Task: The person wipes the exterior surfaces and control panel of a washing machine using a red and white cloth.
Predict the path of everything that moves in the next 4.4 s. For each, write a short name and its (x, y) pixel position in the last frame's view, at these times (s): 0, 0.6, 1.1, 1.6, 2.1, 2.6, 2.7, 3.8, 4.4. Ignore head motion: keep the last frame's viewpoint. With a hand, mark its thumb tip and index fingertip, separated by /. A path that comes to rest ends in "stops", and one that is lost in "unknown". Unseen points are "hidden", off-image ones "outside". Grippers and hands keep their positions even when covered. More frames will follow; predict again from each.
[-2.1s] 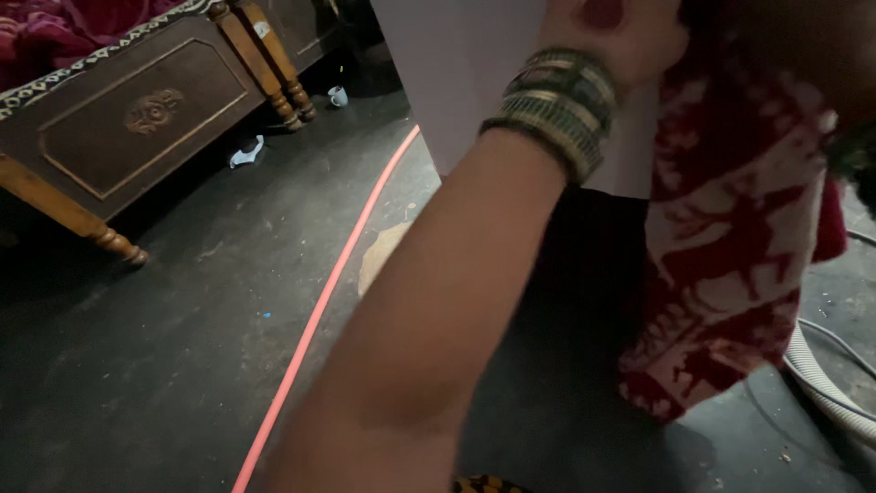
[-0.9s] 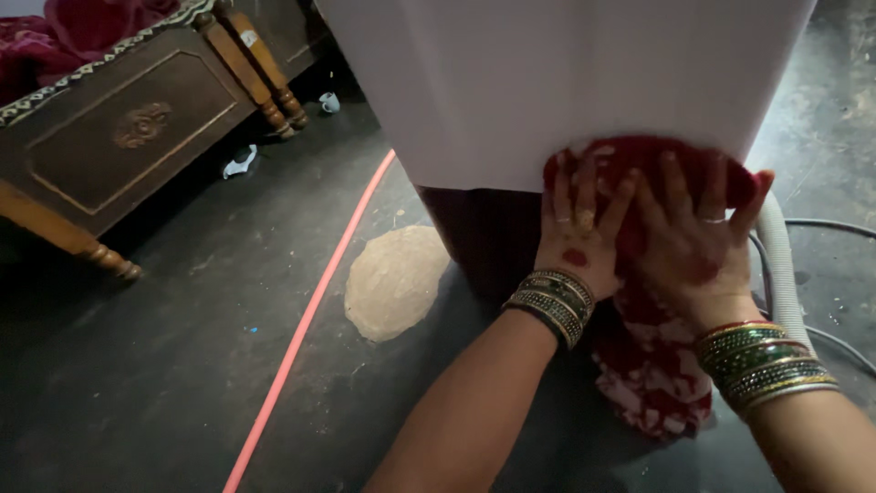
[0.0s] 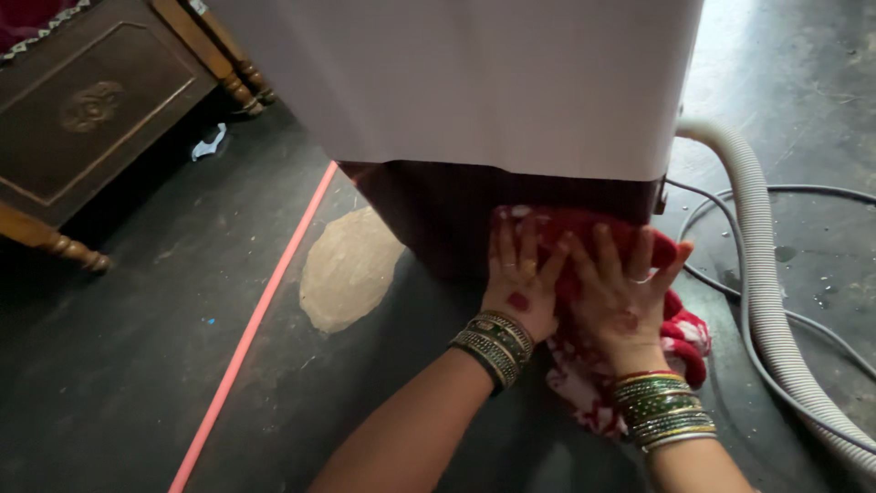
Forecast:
red and white patterned cloth: (582, 281) (596, 293) (672, 149) (618, 210) (625, 260) (620, 283) (619, 286) (695, 217) (661, 229)
left hand: (552, 303)/(564, 237) (562, 315)/(567, 254) (665, 229)/(730, 176) (635, 221)/(697, 164) (628, 266)/(671, 218) (619, 288)/(663, 245) (617, 289)/(660, 248) (671, 56)/outside (644, 200)/(715, 132)
right hand: (577, 275)/(572, 238) (579, 292)/(580, 256) (675, 175)/(758, 125) (606, 210)/(676, 162) (604, 244)/(668, 206) (601, 265)/(668, 230) (599, 268)/(667, 233) (730, 44)/outside (660, 192)/(762, 93)

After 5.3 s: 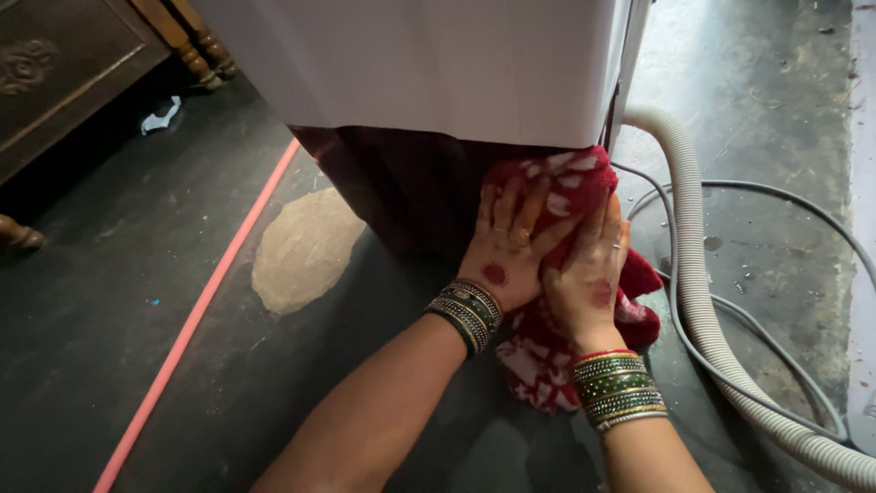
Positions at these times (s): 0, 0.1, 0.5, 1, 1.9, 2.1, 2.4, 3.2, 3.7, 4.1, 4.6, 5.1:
red and white patterned cloth: (561, 253) (561, 255) (554, 266) (555, 224) (555, 260) (555, 236) (559, 241) (567, 250) (572, 282) (560, 251) (577, 301) (570, 257)
left hand: (553, 254)/(581, 210) (555, 254)/(581, 213) (549, 270)/(572, 229) (537, 226)/(546, 159) (489, 246)/(510, 190) (543, 206)/(592, 150) (546, 211)/(586, 155) (528, 223)/(562, 170) (525, 250)/(561, 206) (544, 214)/(590, 167) (535, 269)/(557, 225) (500, 240)/(506, 188)
right hand: (555, 238)/(605, 185) (558, 244)/(605, 189) (554, 257)/(596, 207) (551, 199)/(588, 150) (493, 234)/(521, 185) (545, 194)/(608, 139) (537, 188)/(602, 146) (527, 204)/(591, 149) (526, 232)/(584, 198) (539, 201)/(603, 148) (540, 251)/(586, 219) (516, 210)/(525, 164)

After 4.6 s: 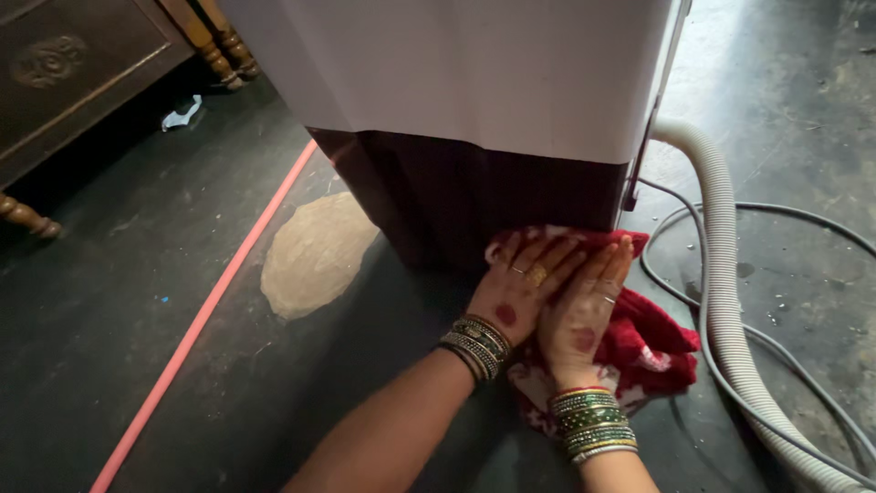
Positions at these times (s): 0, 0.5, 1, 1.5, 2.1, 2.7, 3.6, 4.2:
red and white patterned cloth: (602, 329) (599, 283) (576, 237) (546, 260) (537, 324) (551, 233) (621, 176) (531, 203)
left hand: (558, 291)/(584, 247) (523, 260)/(533, 206) (542, 197)/(573, 128) (491, 182)/(484, 116) (493, 255)/(500, 197) (525, 147)/(547, 35) (530, 279)/(527, 264) (585, 114)/outside
right hand: (565, 273)/(616, 243) (542, 230)/(555, 183) (620, 199)/(617, 141) (538, 174)/(526, 116) (521, 233)/(502, 184) (603, 112)/(592, 18) (705, 164)/outside (547, 144)/(613, 20)

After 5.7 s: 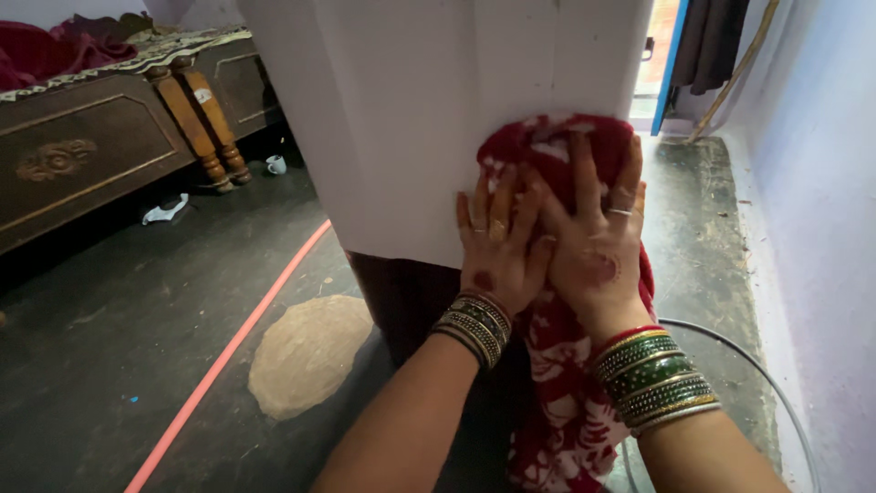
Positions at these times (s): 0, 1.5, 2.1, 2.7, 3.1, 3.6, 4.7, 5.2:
red and white patterned cloth: (561, 288) (599, 245) (579, 278) (554, 295) (551, 308) (574, 345) (568, 406) (552, 378)
left hand: (548, 238)/(539, 181) (652, 30)/outside (601, 175)/(567, 76) (583, 208)/(545, 116) (579, 236)/(545, 154) (595, 320)/(570, 242) (571, 392)/(551, 335) (560, 348)/(525, 273)
right hand: (545, 221)/(531, 171) (601, 7)/outside (581, 156)/(577, 78) (564, 185)/(554, 125) (566, 216)/(555, 166) (575, 277)/(571, 246) (549, 373)/(564, 324) (552, 309)/(538, 256)

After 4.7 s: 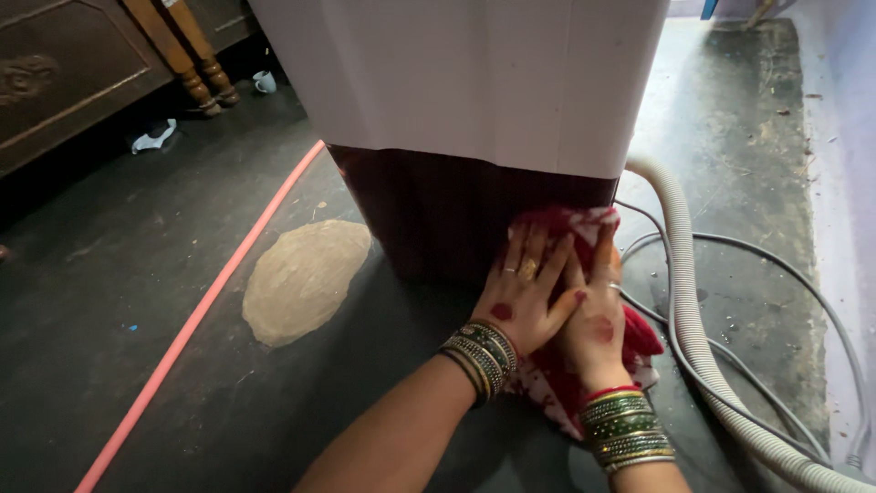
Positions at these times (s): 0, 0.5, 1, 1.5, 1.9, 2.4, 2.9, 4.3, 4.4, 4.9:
red and white patterned cloth: (575, 308) (559, 275) (455, 395) outside (408, 248) outside (430, 85) outside outside outside
left hand: (580, 294)/(563, 233) (571, 240)/(536, 148) (478, 382)/(417, 178) (413, 422)/(94, 84) (479, 326)/(487, 274) outside outside outside outside outside
right hand: (558, 275)/(580, 222) (566, 195)/(554, 124) (473, 286)/(383, 168) unknown

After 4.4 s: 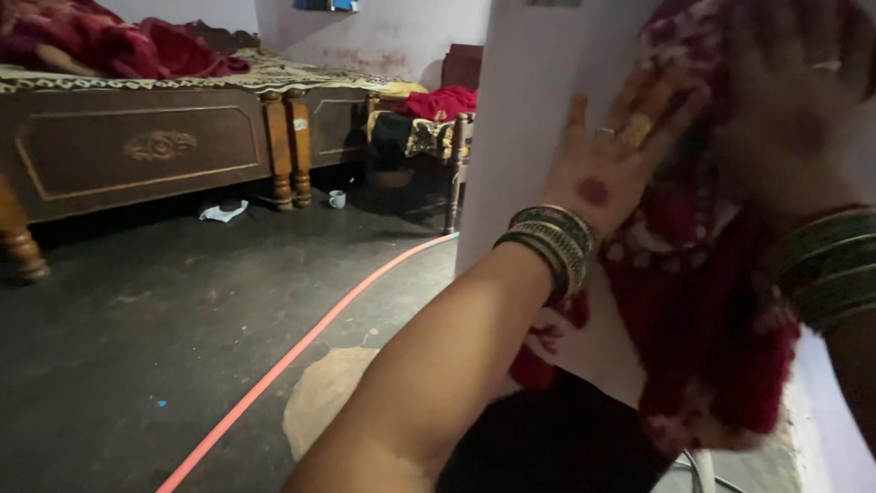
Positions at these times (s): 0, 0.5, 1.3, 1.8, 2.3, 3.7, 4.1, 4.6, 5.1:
red and white patterned cloth: (691, 226) (679, 232) (747, 247) (691, 313) (747, 264) (693, 378) (622, 337) (727, 296) (761, 299)
left hand: (621, 160)/(696, 97) (614, 179)/(640, 108) (669, 208)/(741, 118) (688, 204)/(715, 145) (662, 217)/(719, 140) (560, 321)/(567, 211) (552, 282)/(535, 177) (646, 254)/(612, 139) (732, 206)/(804, 115)
right hand: (706, 100)/(724, 16) (687, 142)/(674, 65) (781, 174)/(796, 55) (702, 216)/(685, 177) (791, 197)/(805, 109) (702, 295)/(655, 232) (654, 199)/(632, 154) (757, 142)/(751, 70) (755, 191)/(780, 117)

